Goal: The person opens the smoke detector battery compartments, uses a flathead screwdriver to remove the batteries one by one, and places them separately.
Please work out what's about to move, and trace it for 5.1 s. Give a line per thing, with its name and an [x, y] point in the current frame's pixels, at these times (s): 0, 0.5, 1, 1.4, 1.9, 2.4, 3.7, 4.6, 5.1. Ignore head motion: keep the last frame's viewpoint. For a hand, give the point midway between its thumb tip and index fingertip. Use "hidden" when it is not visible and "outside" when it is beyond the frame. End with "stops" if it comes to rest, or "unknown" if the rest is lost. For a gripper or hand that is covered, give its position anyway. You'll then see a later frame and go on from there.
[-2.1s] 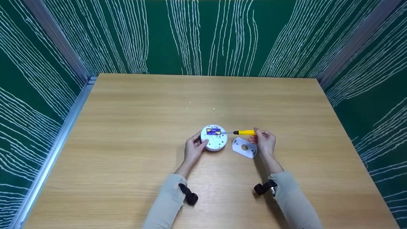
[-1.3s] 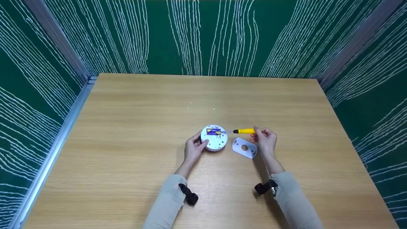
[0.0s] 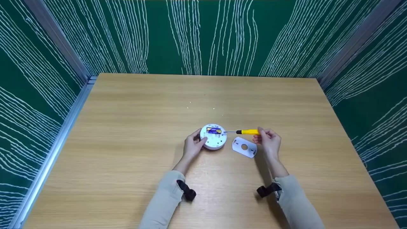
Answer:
yellow-handled screwdriver: [244, 132] [245, 132] [245, 133] [245, 134] [245, 133] [245, 133] [243, 134] [239, 134] [236, 132]
purple and gold battery: [214, 128] [216, 129] [218, 131] [219, 132] [219, 133] [219, 135] [215, 139] stops
left hand: [212, 132] [208, 129] [208, 129] [208, 135] [212, 141] [211, 138] [211, 127] stops
right hand: [267, 129] [268, 130] [268, 131] [269, 131] [269, 131] [268, 130] [265, 130] [260, 128] [252, 125]

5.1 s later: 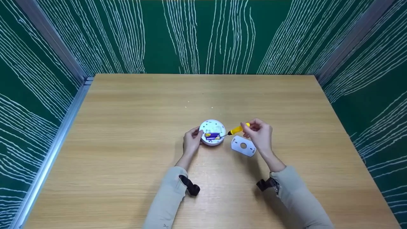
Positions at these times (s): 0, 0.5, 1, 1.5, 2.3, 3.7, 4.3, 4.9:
right hand: [251, 124] [242, 122] [246, 124] [251, 124] [260, 126] [260, 126] [263, 128] [263, 129]

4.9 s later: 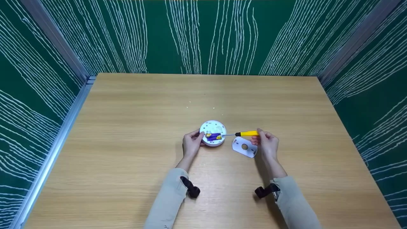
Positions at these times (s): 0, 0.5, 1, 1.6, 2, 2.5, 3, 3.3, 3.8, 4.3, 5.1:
yellow-handled screwdriver: [244, 134] [252, 132] [261, 130] [270, 126] [270, 126] [269, 129] [268, 131] stops
right hand: [265, 130] [274, 129] [283, 129] [292, 126] [291, 127] [291, 131] [292, 131] [289, 132] [274, 135] [255, 137] [236, 135]

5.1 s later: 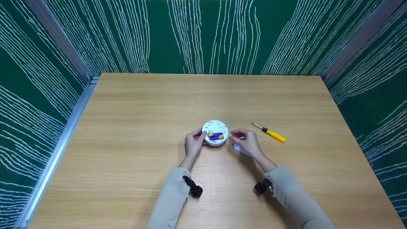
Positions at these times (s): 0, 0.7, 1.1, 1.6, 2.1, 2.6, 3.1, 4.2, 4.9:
purple and gold battery: [217, 138] [217, 138] [217, 138] [216, 138] [217, 138] [224, 133] [232, 126] [238, 121] [238, 122]
right hand: [238, 134] [230, 135] [230, 136] [229, 135] [230, 135] [238, 131] [246, 123] [251, 119] [252, 121]

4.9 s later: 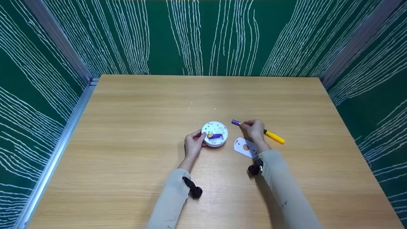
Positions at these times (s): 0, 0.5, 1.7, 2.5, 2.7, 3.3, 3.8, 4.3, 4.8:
purple and gold battery: [215, 136] [215, 136] [215, 136] [214, 136] [214, 136] [214, 136] [215, 133] [223, 130] [235, 129]
right hand: [251, 122] [250, 123] [226, 132] [223, 134] [223, 134] [222, 135] [224, 133] [232, 131] [245, 128]

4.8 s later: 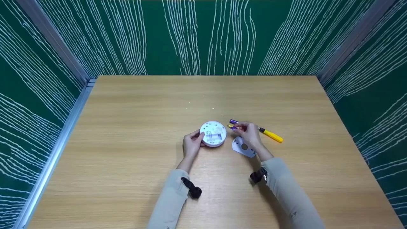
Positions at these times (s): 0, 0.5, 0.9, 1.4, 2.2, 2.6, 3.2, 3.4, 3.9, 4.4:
left hand: [211, 130] [211, 130] [211, 130] [211, 130] [210, 129] [207, 132] [208, 136] [209, 137] [211, 139] [210, 135]
right hand: [243, 127] [246, 128] [247, 128] [249, 129] [251, 142] stops

